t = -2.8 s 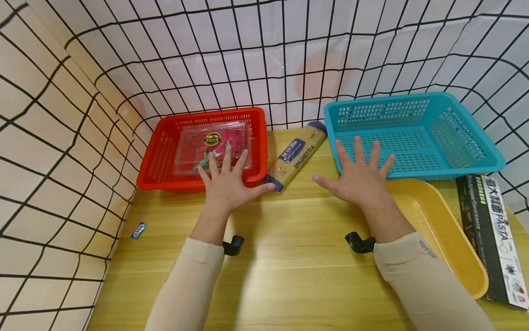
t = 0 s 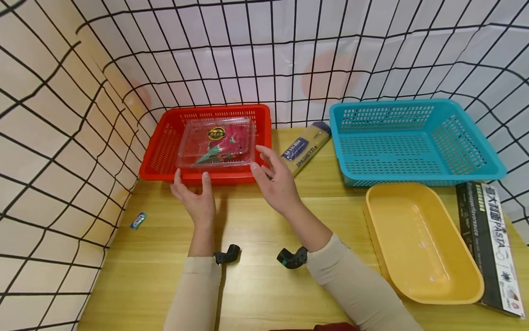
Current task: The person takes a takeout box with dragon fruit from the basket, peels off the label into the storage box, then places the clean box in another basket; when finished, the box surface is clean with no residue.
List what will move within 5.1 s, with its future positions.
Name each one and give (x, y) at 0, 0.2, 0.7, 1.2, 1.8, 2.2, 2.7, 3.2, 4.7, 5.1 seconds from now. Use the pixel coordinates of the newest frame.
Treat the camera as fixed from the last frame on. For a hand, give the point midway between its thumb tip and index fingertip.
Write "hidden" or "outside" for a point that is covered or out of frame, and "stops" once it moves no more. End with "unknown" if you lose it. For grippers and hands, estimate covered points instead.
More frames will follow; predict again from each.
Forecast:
clear plastic takeout box with dragon fruit: (217, 143) (217, 143) (217, 142) (216, 142) (216, 143) (215, 143) (213, 143) (211, 142) (222, 124) (231, 138)
round black and yellow label: (217, 133) (217, 133) (216, 133) (216, 133) (217, 134) (215, 135) (213, 135) (211, 134) (222, 112) (241, 126)
right hand: (257, 155) (252, 141) (239, 125) (239, 125) (242, 132) (240, 134) (238, 135) (235, 134) (264, 116) (286, 138)

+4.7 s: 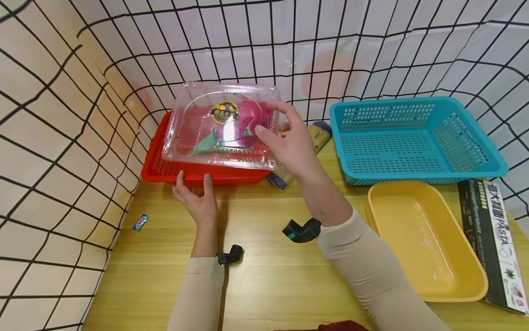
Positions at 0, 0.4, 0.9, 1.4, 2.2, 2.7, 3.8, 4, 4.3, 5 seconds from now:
clear plastic takeout box with dragon fruit: (223, 125) (233, 138) (246, 164) (266, 198) (299, 218) (302, 221) stops
round black and yellow label: (223, 113) (242, 126) (257, 155) (274, 188) (298, 209) stops
left hand: (199, 172) (199, 171) (197, 170) (199, 172) (200, 172) (199, 172) (198, 171) (192, 171) (196, 168) (272, 203)
right hand: (265, 116) (287, 138) (301, 166) (316, 192) (339, 206) (342, 207) (351, 205) (359, 200) (350, 194) (302, 203)

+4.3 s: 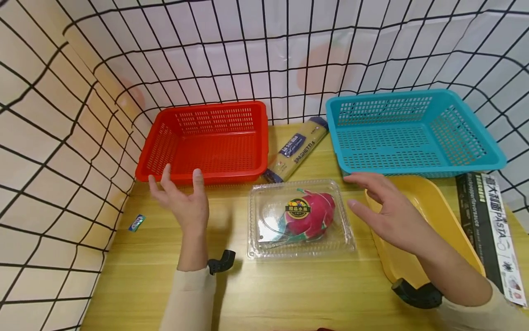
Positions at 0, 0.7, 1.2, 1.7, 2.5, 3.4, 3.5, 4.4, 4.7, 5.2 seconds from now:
round black and yellow label: (298, 209) (298, 209) (296, 210) (297, 210) (299, 209) (315, 196) (322, 197) (399, 211) (389, 222) (389, 222)
left hand: (190, 167) (268, 201) (267, 204) stops
right hand: (347, 191) (299, 201) (298, 202) (298, 201) (303, 196) (321, 187) (329, 188) (404, 203) (408, 202) (425, 168)

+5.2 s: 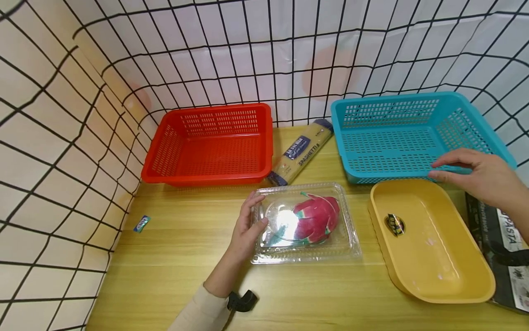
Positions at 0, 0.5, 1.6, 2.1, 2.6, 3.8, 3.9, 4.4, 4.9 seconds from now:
clear plastic takeout box with dragon fruit: (304, 223) (304, 223) (303, 224) (310, 178) (349, 136) (391, 129) (392, 129) (398, 139) (397, 139)
left hand: (269, 208) (268, 206) (265, 200) (258, 161) (305, 113) (373, 105) (376, 105) (383, 110) (387, 106)
right hand: (432, 171) (419, 174) stops

